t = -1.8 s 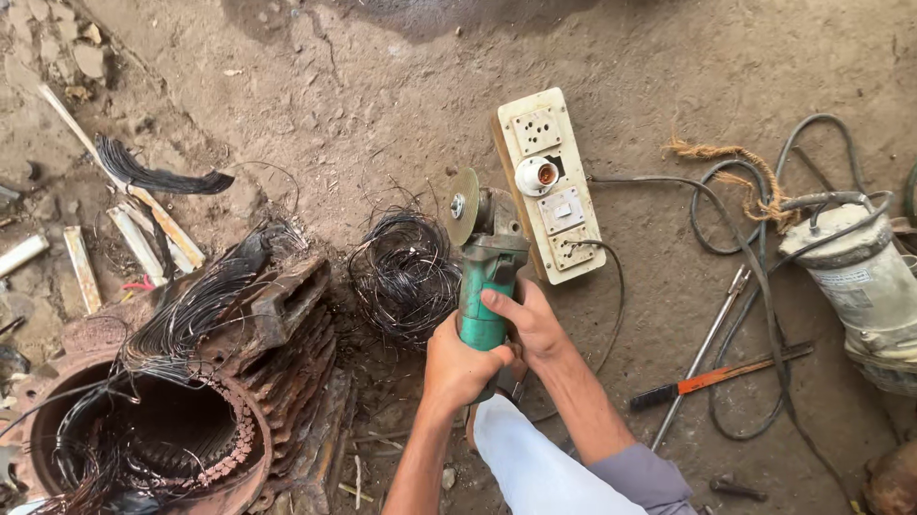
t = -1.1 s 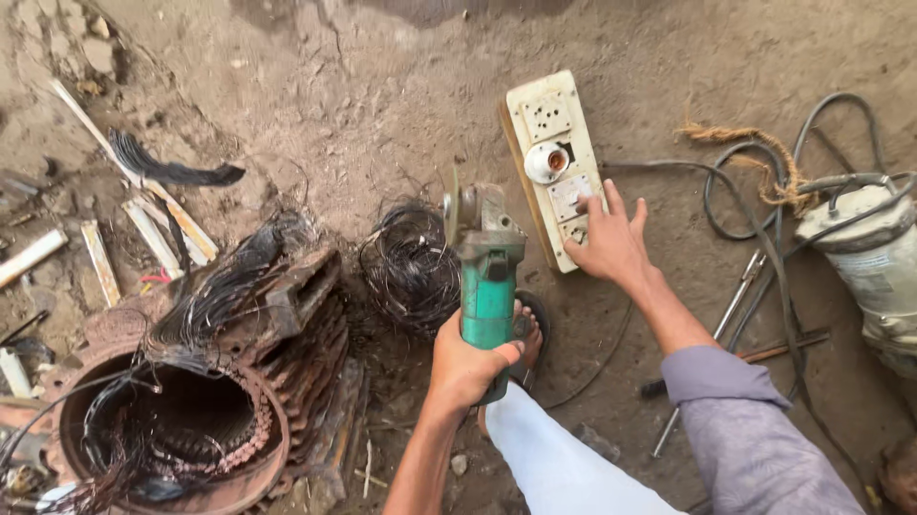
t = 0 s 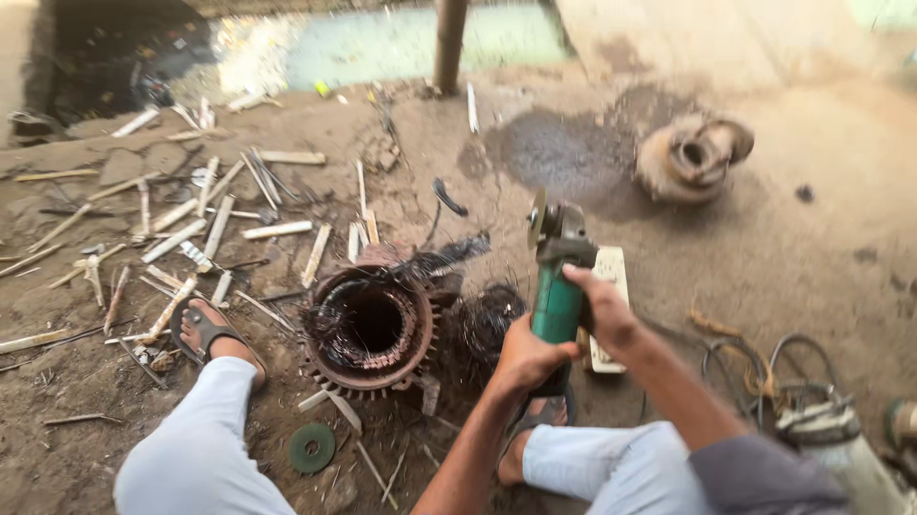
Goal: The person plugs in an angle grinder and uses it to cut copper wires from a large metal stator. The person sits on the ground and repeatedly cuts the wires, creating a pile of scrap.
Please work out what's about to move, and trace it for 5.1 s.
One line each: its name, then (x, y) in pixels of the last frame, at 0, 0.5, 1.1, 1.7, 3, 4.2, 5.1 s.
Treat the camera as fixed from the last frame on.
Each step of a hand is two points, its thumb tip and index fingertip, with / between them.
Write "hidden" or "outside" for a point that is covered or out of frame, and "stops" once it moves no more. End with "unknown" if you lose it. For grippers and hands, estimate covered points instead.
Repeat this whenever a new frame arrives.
green angle grinder: (557, 286) (515, 316) (498, 327) (423, 351) (398, 358) (382, 366) (380, 368)
left hand: (579, 353)/(562, 328) (538, 384)/(525, 357) (525, 396)/(518, 372) (477, 424)/(434, 398) (460, 404)/(451, 387) (450, 405)/(433, 393) (450, 409)/(437, 395)
right hand: (570, 268)/(549, 274) (523, 304)/(512, 304) (494, 320)/(489, 319) (406, 367)/(419, 356) (388, 381)/(414, 349) (371, 391)/(395, 355) (367, 393)/(391, 358)

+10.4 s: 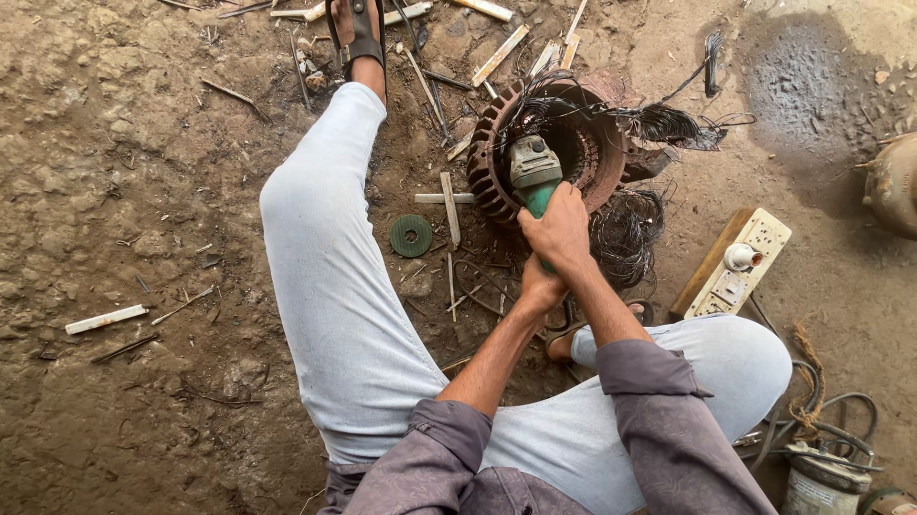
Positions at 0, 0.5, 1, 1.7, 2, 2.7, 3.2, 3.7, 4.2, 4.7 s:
left hand: (590, 265)/(573, 248) (590, 261)/(573, 246) (588, 261)/(569, 244) (587, 258)/(568, 239) (578, 253)/(570, 237) (577, 246)/(567, 229) (569, 253)/(558, 236) (567, 253)/(555, 234) (572, 254)/(559, 233) (568, 248)/(553, 223)
right hand: (525, 213)/(558, 195) (525, 209)/(558, 194) (524, 207)/(555, 192) (520, 205)/(552, 191) (520, 217)/(559, 201) (510, 220)/(555, 202) (504, 229)/(552, 199) (504, 221)/(558, 182) (509, 215)/(562, 178) (507, 206)/(553, 177)

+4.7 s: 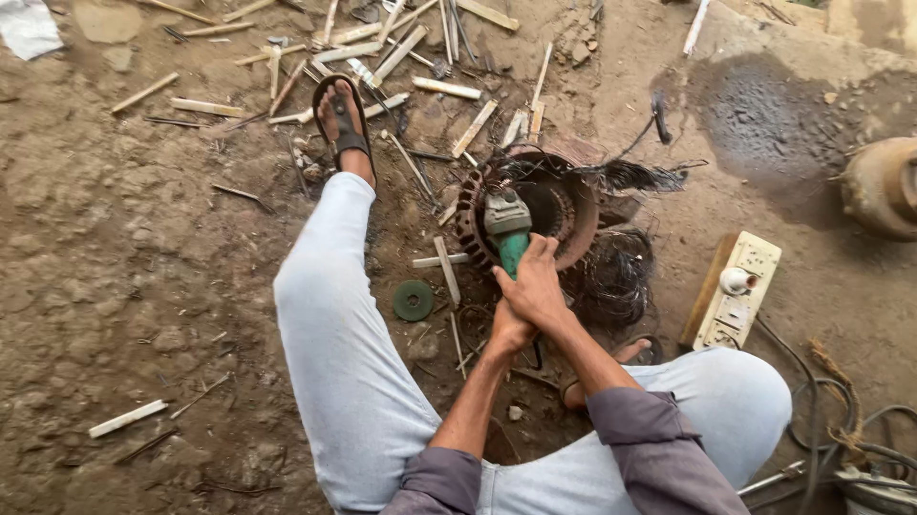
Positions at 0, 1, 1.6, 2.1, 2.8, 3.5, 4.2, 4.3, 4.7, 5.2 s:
green angle grinder: (512, 246) (515, 233) (517, 225) (527, 221) (536, 213) (540, 212) (536, 251) (537, 252) (574, 285) (627, 292)
left hand: (558, 302)/(542, 278) (557, 294)/(550, 278) (556, 284)/(554, 274) (565, 280)/(560, 267) (574, 272)/(567, 266) (575, 271)/(566, 262) (563, 314)/(550, 291) (564, 322)/(543, 296) (563, 359)/(543, 323) (616, 366)/(582, 338)
right hand: (495, 268)/(535, 236) (501, 259)/(535, 231) (503, 249)/(536, 227) (510, 241)/(546, 223) (515, 227)/(559, 210) (514, 211)/(570, 201) (510, 246)/(573, 240) (509, 250)/(574, 247) (554, 284)/(570, 286) (630, 281)/(622, 289)

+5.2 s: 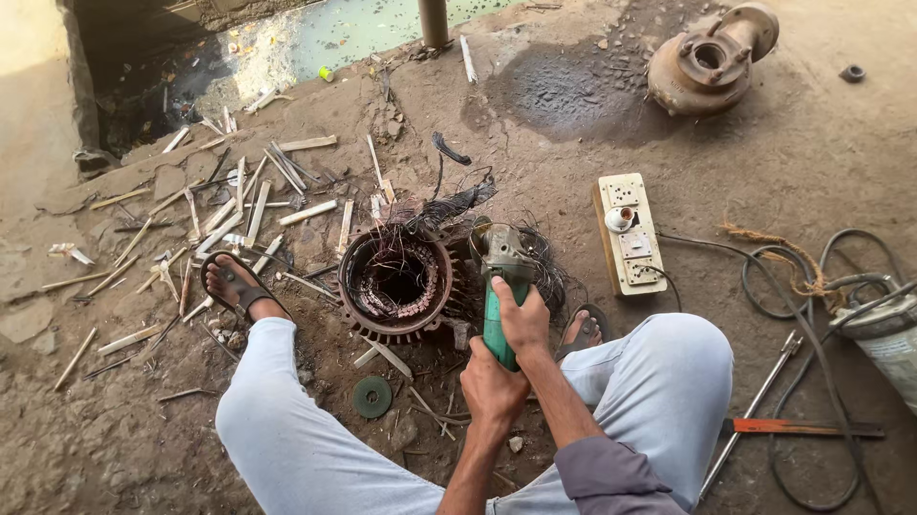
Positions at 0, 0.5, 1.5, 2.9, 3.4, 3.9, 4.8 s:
green angle grinder: (503, 290) (496, 291) (475, 295) (462, 297) (454, 287) (428, 290) (518, 231)
left hand: (529, 356)/(491, 349) (526, 355)/(486, 349) (515, 359)/(482, 353) (508, 358)/(473, 350) (502, 342)/(480, 325) (477, 333)/(465, 323) (365, 261)/(360, 268)
right hand: (496, 282)/(507, 288) (484, 283)/(499, 287) (457, 302)/(481, 288) (438, 312)/(456, 301) (442, 307)/(470, 293) (421, 310)/(450, 295) (498, 239)/(506, 230)

